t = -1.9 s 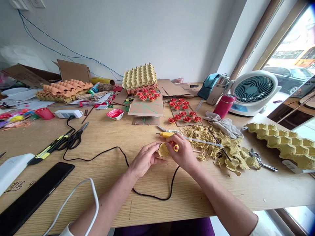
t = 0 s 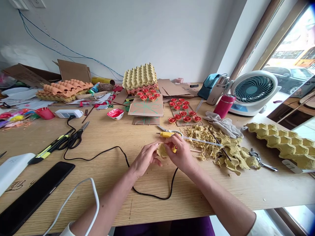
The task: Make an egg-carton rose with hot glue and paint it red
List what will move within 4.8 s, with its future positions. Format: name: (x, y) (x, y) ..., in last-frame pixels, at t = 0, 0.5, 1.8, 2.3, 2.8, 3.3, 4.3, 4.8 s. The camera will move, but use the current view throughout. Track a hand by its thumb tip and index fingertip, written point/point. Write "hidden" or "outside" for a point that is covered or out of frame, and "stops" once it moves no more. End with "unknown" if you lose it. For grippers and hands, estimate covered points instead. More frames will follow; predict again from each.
yellow hot glue gun: (168, 135) (168, 135) (168, 135) (172, 137) (174, 137) (177, 128) (186, 120) (191, 120)
yellow egg-carton petal cup: (162, 150) (162, 150) (152, 139) (157, 141) (148, 134) (146, 136) (162, 150) (162, 150)
yellow egg-carton petal cup: (160, 152) (161, 152) (151, 142) (157, 144) (149, 137) (148, 139) (163, 150) (163, 150)
small rolled egg-carton bud: hidden hidden hidden hidden (155, 152) (155, 152) (154, 153) (147, 145)
left hand: (162, 144)/(168, 147) (168, 152)/(168, 149) (158, 146)/(155, 133) (163, 150)/(160, 137) (157, 142)/(151, 131) (154, 143)/(150, 133) (158, 158)/(160, 143) (147, 147)/(150, 142)
right hand: (167, 144)/(167, 147) (167, 144)/(166, 148) (173, 145)/(176, 143) (171, 145)/(177, 144) (174, 144)/(177, 145) (175, 133)/(175, 137) (185, 130)/(181, 129) (185, 130)/(179, 126)

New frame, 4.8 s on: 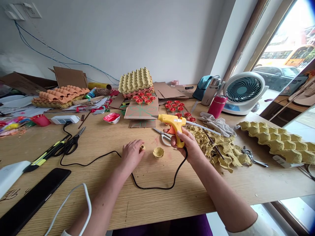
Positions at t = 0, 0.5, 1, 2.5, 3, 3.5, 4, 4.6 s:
yellow hot glue gun: (174, 123) (172, 125) (171, 125) (162, 135) stops
yellow egg-carton petal cup: (158, 152) (160, 150) (160, 148) (140, 132) stops
left hand: (143, 150)/(146, 145) (159, 156)/(159, 158) (157, 154)/(158, 158) (137, 135)/(135, 136) stops
right hand: (176, 131)/(172, 128) (174, 133)/(170, 130) (174, 134)/(169, 131) (167, 141)/(161, 149) (167, 141)/(162, 150) stops

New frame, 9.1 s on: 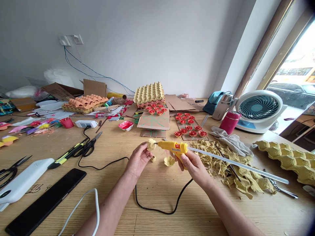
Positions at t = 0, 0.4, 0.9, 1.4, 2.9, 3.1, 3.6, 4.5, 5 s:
yellow egg-carton petal cup: (152, 144) (152, 143) (152, 143) (151, 143) (152, 142) (153, 142) (150, 142) (154, 141) (169, 154)
left hand: (148, 144)/(147, 144) (149, 144)/(148, 144) (149, 144)/(148, 145) (150, 144)/(148, 145) (150, 144)/(148, 145) (150, 144)/(148, 145) (148, 143)/(146, 144) (151, 145)/(148, 145) (166, 159)/(167, 162)
right hand: (181, 155)/(178, 163) (180, 155)/(177, 164) (181, 154)/(178, 163) (181, 154)/(179, 163) (179, 156)/(180, 166) (181, 155)/(180, 165) (180, 155)/(181, 165) (182, 150)/(184, 152) (175, 152)/(176, 153)

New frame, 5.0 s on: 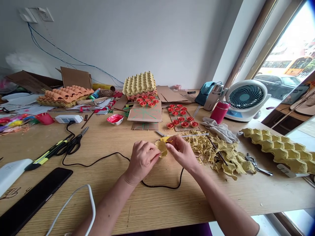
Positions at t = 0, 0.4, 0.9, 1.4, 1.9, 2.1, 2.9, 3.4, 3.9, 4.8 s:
yellow egg-carton petal cup: (161, 146) (178, 132) (189, 139) (171, 156) (168, 164) (167, 164) stops
yellow egg-carton petal cup: (163, 153) (162, 152) (165, 159) (165, 165) (161, 166) (161, 166) (161, 168) (162, 167) stops
left hand: (158, 151)/(159, 154) (160, 154)/(160, 147) (162, 162)/(163, 164) (166, 174)/(169, 152) (169, 172)/(169, 161) (169, 173)/(169, 161) (166, 171)/(167, 158) (168, 174)/(167, 158) (171, 174)/(168, 161) (171, 174)/(170, 160)
right hand: (167, 143)/(168, 145) (183, 133)/(185, 133) (194, 138)/(195, 135) (174, 154)/(176, 152) (172, 160)/(174, 157) (171, 161)/(173, 158) (170, 164)/(172, 161) (171, 165)/(171, 161) (171, 165)/(171, 162) (172, 161)/(170, 160)

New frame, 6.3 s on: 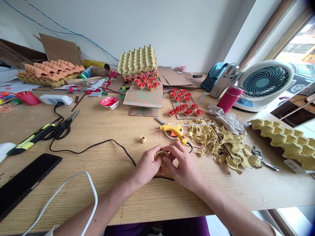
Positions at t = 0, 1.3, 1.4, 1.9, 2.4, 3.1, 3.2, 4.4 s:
yellow egg-carton petal cup: (163, 155) (173, 160) (173, 157) (167, 162) hidden hidden hidden (164, 159)
yellow egg-carton petal cup: (161, 157) (172, 163) (172, 161) (168, 166) hidden hidden hidden (164, 162)
left hand: (166, 156)/(171, 156) (166, 166)/(175, 156) (167, 164)/(175, 153) (174, 163)/(171, 161) (177, 164)/(172, 162) (179, 164)/(176, 160) (178, 163)/(174, 161) (172, 160)/(172, 151)
right hand: (166, 158)/(161, 154) (165, 176)/(165, 150) (163, 175)/(166, 147) (159, 168)/(159, 151) (158, 171)/(153, 156) (158, 170)/(153, 159) (158, 172)/(154, 158) (161, 173)/(157, 149)

